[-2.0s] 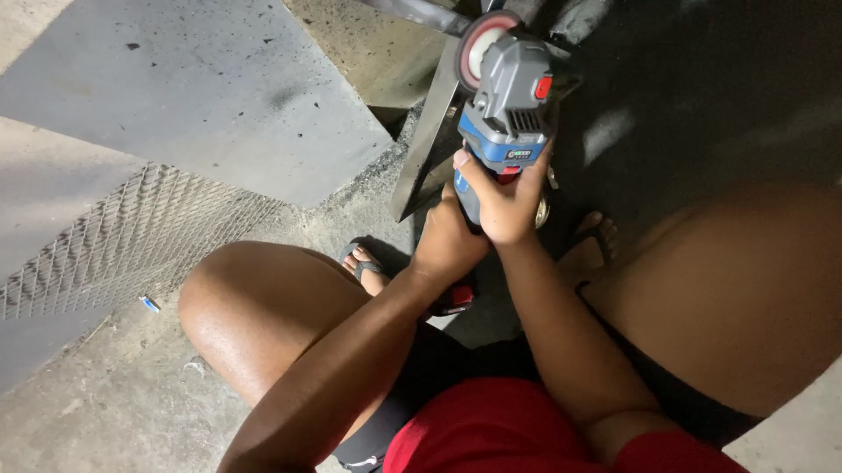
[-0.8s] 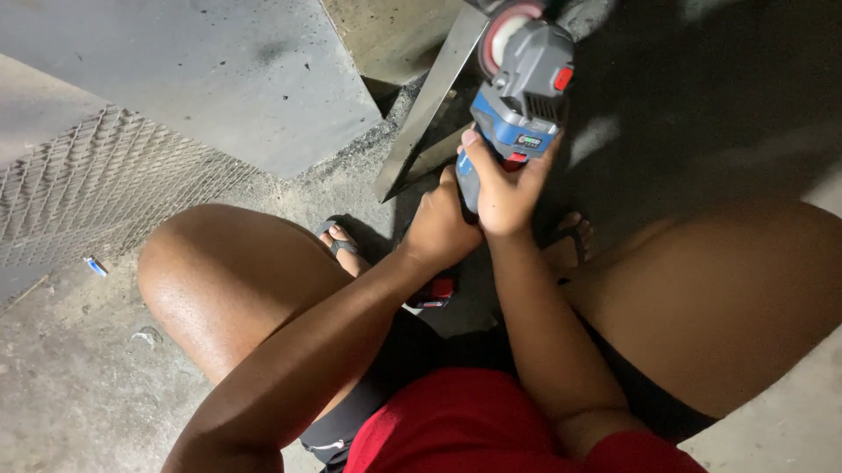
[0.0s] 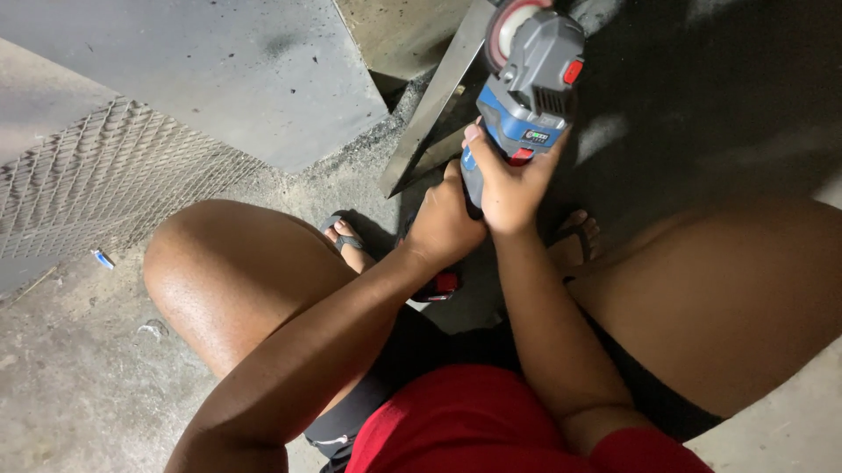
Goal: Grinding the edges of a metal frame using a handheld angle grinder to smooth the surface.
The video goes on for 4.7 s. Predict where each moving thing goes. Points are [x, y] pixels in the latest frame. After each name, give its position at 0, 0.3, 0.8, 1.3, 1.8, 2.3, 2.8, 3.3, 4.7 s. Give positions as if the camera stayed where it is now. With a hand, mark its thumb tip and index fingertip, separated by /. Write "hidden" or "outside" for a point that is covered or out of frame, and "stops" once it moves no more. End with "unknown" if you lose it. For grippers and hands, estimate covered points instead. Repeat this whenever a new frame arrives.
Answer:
right hand: [466, 130]/[532, 98] [461, 134]/[532, 98] [455, 134]/[536, 91] [465, 129]/[546, 89] [465, 129]/[540, 90] [461, 132]/[537, 100] [459, 137]/[543, 105] [459, 138]/[548, 106] [478, 127]/[557, 111]

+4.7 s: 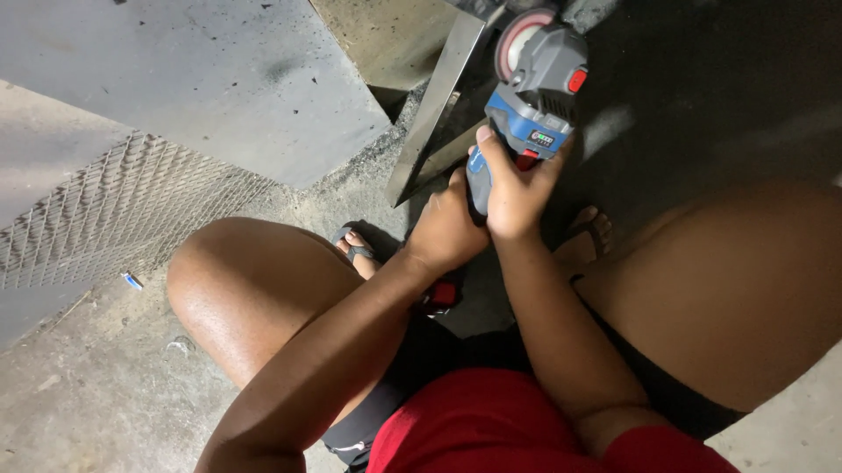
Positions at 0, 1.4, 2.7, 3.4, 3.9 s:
blue and gray cordless angle grinder: [525, 121] [506, 117] [512, 118] stops
right hand: [471, 130]/[551, 109] [456, 134]/[497, 105] [462, 125]/[517, 94] [467, 124]/[515, 102] [470, 124]/[520, 104]

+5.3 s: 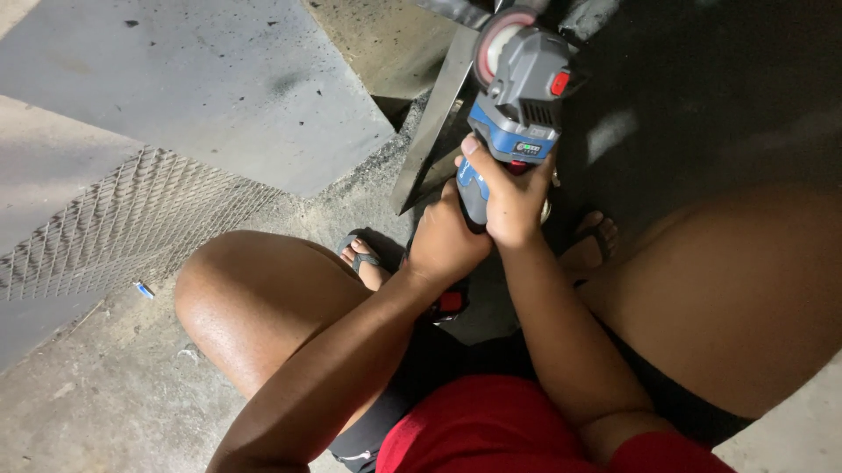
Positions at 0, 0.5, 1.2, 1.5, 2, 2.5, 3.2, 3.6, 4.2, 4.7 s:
right hand: [468, 137]/[518, 114] [480, 135]/[531, 121] [475, 142]/[523, 122] [453, 151]/[510, 110] [454, 144]/[508, 108] [475, 140]/[519, 121] [452, 143]/[502, 107] [463, 141]/[513, 117] [466, 139]/[517, 118] [454, 146]/[503, 122]

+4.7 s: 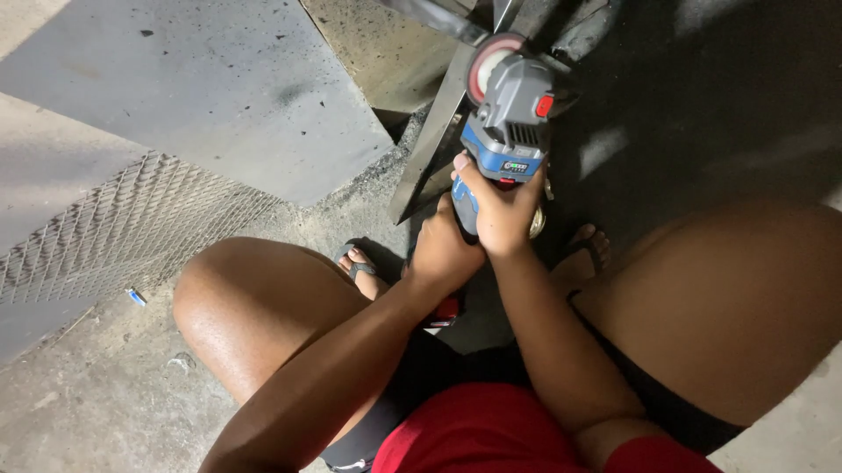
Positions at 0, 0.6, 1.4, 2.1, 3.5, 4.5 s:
blue and gray cordless angle grinder: [503, 148] [506, 148] [514, 141] [500, 129] [495, 134] [481, 125]
left hand: [482, 236]/[457, 206] [482, 239]/[456, 205] [482, 232]/[457, 199] [487, 230]/[452, 191] [480, 229]/[456, 206] [465, 226]/[444, 205]
right hand: [456, 155]/[502, 134] [454, 157]/[506, 133] [469, 147]/[523, 122] [450, 147]/[501, 113] [446, 142]/[499, 107] [426, 140]/[484, 103]

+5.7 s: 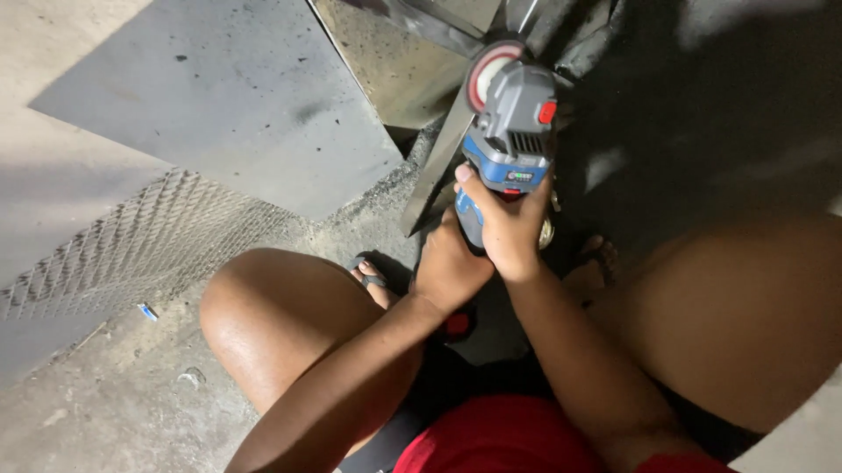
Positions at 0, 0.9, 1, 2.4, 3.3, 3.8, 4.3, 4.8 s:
blue and gray cordless angle grinder: [507, 159] [488, 159] [486, 157] [484, 136] [450, 135] [452, 141] [436, 143] [404, 159]
left hand: [487, 252]/[465, 220] [488, 243]/[462, 214] [488, 242]/[461, 212] [493, 231]/[460, 199] [481, 232]/[451, 189] [478, 237]/[446, 190] [473, 243]/[442, 197] [474, 249]/[444, 205]
right hand: [462, 169]/[513, 138] [432, 174]/[498, 124] [431, 168]/[498, 115] [423, 163]/[498, 97] [399, 160]/[488, 57] [402, 169]/[486, 70] [383, 171]/[472, 62] [356, 189]/[460, 59]

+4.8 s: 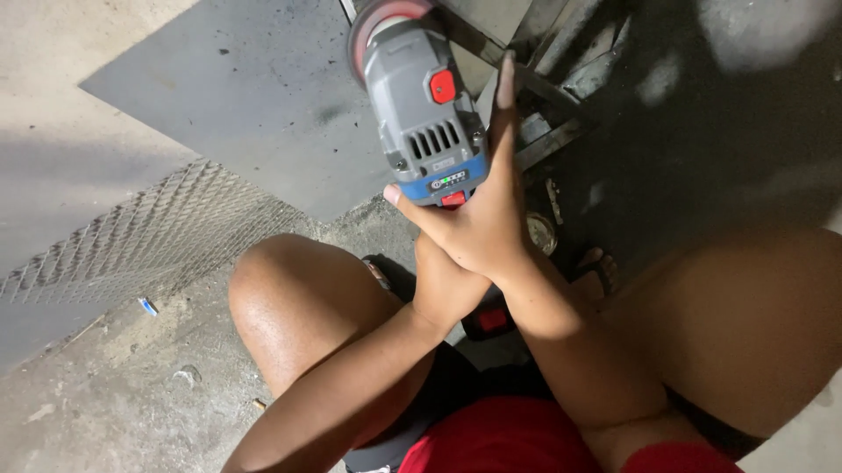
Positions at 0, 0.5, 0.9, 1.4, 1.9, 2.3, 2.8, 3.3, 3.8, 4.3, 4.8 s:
blue and gray cordless angle grinder: [439, 162] [492, 154] [483, 160] [464, 147] [464, 152] [458, 152] [480, 153] [487, 152] [464, 145] [472, 144] [482, 154]
left hand: [498, 252]/[470, 209] [516, 258]/[478, 212] [516, 254]/[479, 223] [509, 245]/[475, 214] [509, 250]/[475, 218] [507, 250]/[474, 216] [513, 250]/[479, 215] [514, 252]/[482, 214] [506, 250]/[476, 211] [507, 248]/[477, 208] [510, 262]/[481, 218]
right hand: [395, 187]/[508, 69] [451, 181]/[524, 98] [425, 190]/[516, 108] [416, 167]/[533, 57] [417, 175]/[527, 66] [407, 174]/[523, 60] [435, 178]/[519, 84] [444, 176]/[529, 91] [416, 168]/[529, 62] [428, 168]/[510, 82] [434, 179]/[519, 95]

